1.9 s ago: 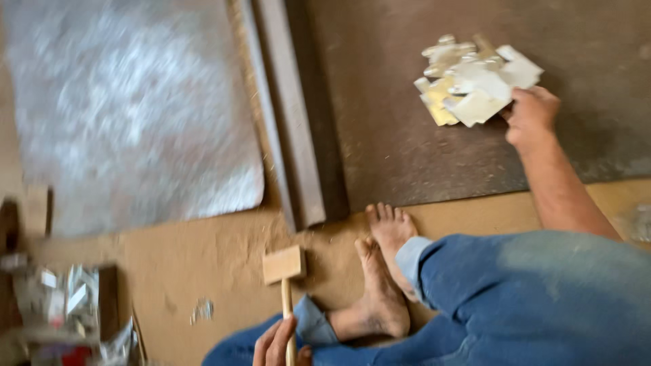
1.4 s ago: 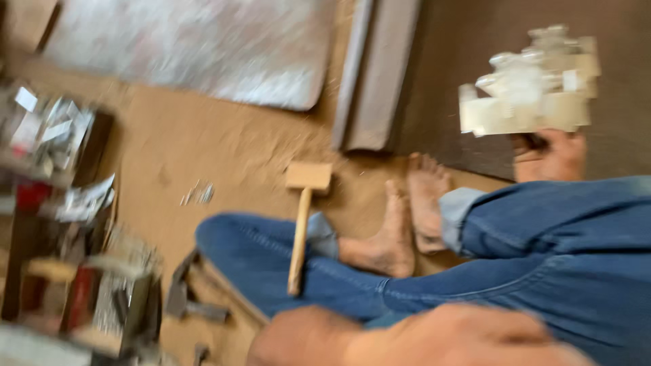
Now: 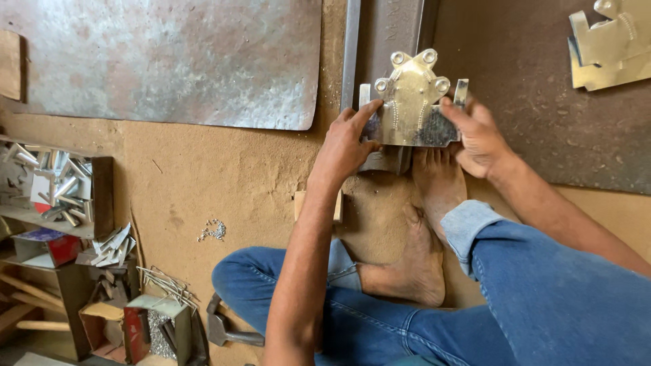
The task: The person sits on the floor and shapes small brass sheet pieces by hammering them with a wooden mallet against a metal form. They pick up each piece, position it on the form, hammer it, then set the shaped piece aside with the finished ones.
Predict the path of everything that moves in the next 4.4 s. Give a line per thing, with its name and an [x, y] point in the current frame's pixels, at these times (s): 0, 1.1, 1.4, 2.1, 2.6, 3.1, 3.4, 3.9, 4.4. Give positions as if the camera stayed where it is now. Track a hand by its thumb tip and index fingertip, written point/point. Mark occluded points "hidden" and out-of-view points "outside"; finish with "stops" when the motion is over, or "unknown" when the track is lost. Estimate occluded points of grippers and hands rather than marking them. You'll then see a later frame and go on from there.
wooden mallet: [334, 208] [362, 176] [373, 154] [388, 70] [339, 145] [350, 144] [340, 220] [335, 210] [335, 210]
embossed brass sheet piece: [413, 104] [408, 100] [406, 96] [409, 100] [407, 94] [408, 91] [419, 104] [436, 96] [440, 86]
left hand: [378, 149]/[378, 99] [372, 251]/[366, 245] [374, 228]/[366, 230] [383, 171]/[370, 167] [380, 201]/[373, 196] [365, 226]/[360, 227] [350, 259]/[334, 247] [401, 128]/[399, 114] [404, 109]/[397, 105]
right hand: [443, 102]/[444, 92] [427, 99]/[424, 98] [424, 98]/[418, 94] [424, 98]/[417, 96] [425, 96]/[420, 94] [425, 92]/[420, 93] [453, 99]/[440, 97] [501, 79]/[513, 57] [445, 100]/[496, 35]

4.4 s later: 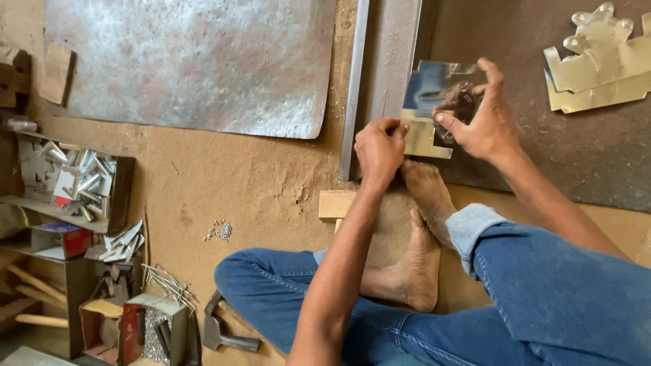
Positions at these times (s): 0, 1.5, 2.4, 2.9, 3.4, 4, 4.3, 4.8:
wooden mallet: [336, 211] [350, 224] [375, 121] [346, 93] [302, 108] [279, 198] [336, 147] [235, 237]
left hand: [404, 124]/[398, 121] [357, 271]/[333, 245] [377, 188]/[377, 192] [372, 179]/[367, 178] [365, 167]/[361, 163] [361, 197]/[359, 196] [373, 203]/[364, 203] [339, 225]/[349, 223]
right hand: [442, 120]/[485, 64] [413, 146]/[432, 75] [414, 148]/[431, 77] [415, 148]/[431, 76] [415, 145]/[430, 73] [414, 145]/[431, 74] [413, 141]/[430, 70] [418, 140]/[433, 69]

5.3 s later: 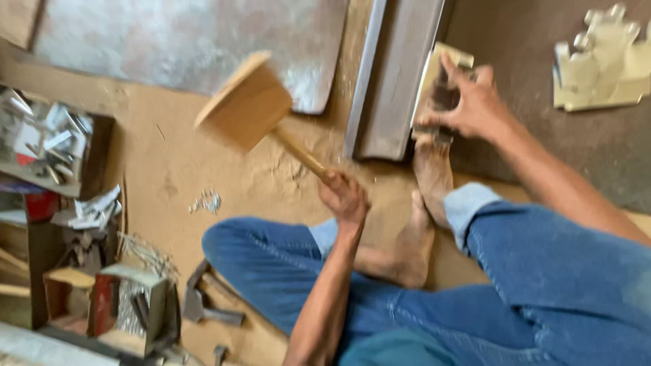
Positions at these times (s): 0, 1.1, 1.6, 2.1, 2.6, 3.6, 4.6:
wooden mallet: [259, 117] [308, 143] [252, 116] [150, 203] [349, 89] [212, 113] [344, 73]
embossed brass sheet piece: [440, 91] [437, 97] [435, 95] [437, 97] [437, 95] [434, 83] [434, 79]
left hand: [344, 170]/[353, 172] [359, 218]/[353, 212] [346, 200]/[338, 196] [332, 200]/[331, 195] [357, 165]/[355, 165] [354, 144]/[355, 149] [362, 153]/[360, 155]
right hand: [425, 125]/[446, 57] [418, 131]/[441, 59] [415, 129]/[440, 58] [417, 130]/[439, 61] [419, 131]/[440, 62] [420, 116]/[445, 37] [422, 112]/[452, 38]

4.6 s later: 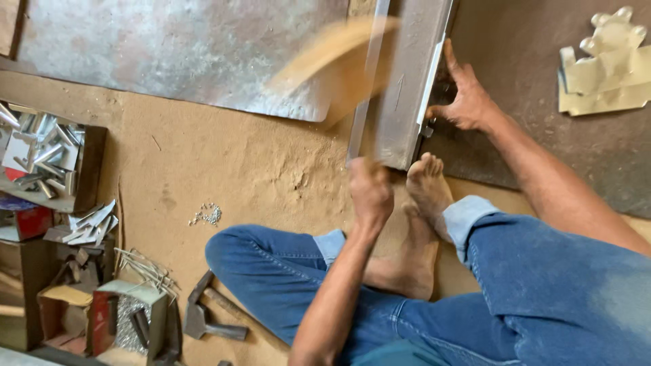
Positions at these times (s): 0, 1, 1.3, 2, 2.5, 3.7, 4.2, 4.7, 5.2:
wooden mallet: [344, 81] [329, 120] [397, 97] [361, 128] [357, 107] [338, 128] [342, 125] [360, 118] [360, 118]
embossed brass sheet piece: [435, 83] [474, 81] [477, 83] [448, 104] [451, 117] outside outside outside hidden
embossed brass sheet piece: [612, 61] [612, 61] [612, 61] [612, 61] [612, 61] [612, 61] [602, 64] [568, 58] [456, 91]
left hand: [364, 163]/[362, 164] [359, 213]/[348, 208] [377, 184]/[367, 182] [360, 204]/[354, 204] [373, 187]/[369, 188] [352, 196]/[348, 202] [353, 195]/[344, 197] [407, 170]/[391, 134] [409, 145]/[404, 92]
right hand: [423, 117]/[452, 41] [463, 98]/[466, 81] [463, 95]/[465, 79] [464, 85]/[461, 77] [444, 91]/[438, 77] [627, 108]/[616, 117] [602, 72]/[626, 85] [550, 100]/[564, 80] [453, 131]/[465, 102]

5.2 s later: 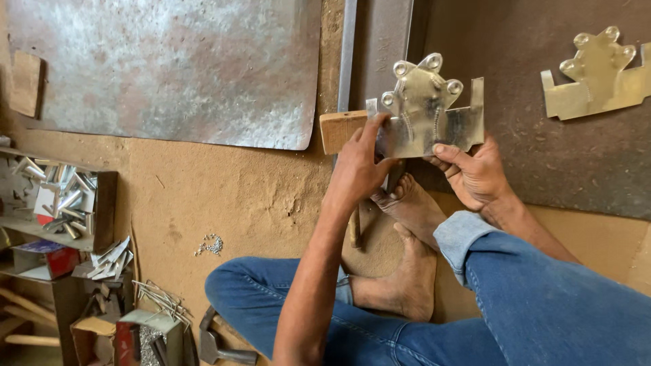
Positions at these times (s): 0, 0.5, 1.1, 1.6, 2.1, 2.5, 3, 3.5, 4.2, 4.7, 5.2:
wooden mallet: [343, 140] [343, 140] [343, 140] [348, 148] [282, 243] [357, 152] [309, 105] [361, 80] [349, 176] [336, 177] [336, 177]
embossed brass sheet piece: [425, 112] [407, 115] [414, 104] [408, 95] [403, 94] [406, 92] [403, 95] [405, 94] [432, 97] [418, 113] [430, 116]
left hand: [397, 163]/[385, 111] [379, 160]/[374, 112] [363, 164]/[341, 139] [371, 217]/[365, 217] [357, 256]/[357, 261] [369, 225]/[361, 218] [384, 164]/[371, 162] [371, 188]/[362, 185] [366, 240]/[352, 233] [385, 142]/[385, 133] [400, 132]/[390, 126]
right hand: [439, 145]/[449, 114] [422, 157]/[437, 110] [435, 105]/[431, 102] [427, 92]/[422, 89] [424, 92]/[420, 90] [419, 94]/[417, 91] [419, 93]/[417, 92] [416, 93]/[413, 89] [459, 97]/[449, 88] [485, 103]/[498, 79] [433, 124]/[473, 81]

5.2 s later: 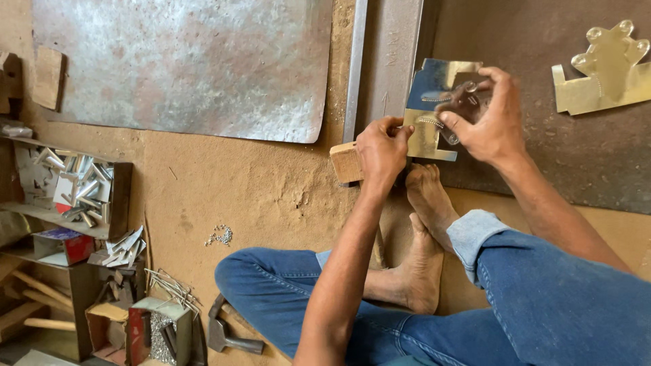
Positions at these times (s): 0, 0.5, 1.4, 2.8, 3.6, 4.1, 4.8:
wooden mallet: [348, 168] [348, 168] [348, 168] [353, 91] [280, 190] [285, 180] [342, 131]
left hand: [411, 126]/[401, 121] [412, 128]/[403, 123] [410, 129]/[402, 125] [363, 171]/[362, 171] [359, 196]/[359, 190] [360, 211]/[360, 211] [354, 199]/[358, 199]
right hand: [444, 119]/[486, 76] [475, 97]/[514, 72] [418, 148]/[441, 76] [414, 147]/[431, 72] [414, 141]/[432, 68] [414, 138]/[431, 65] [415, 143]/[433, 67]

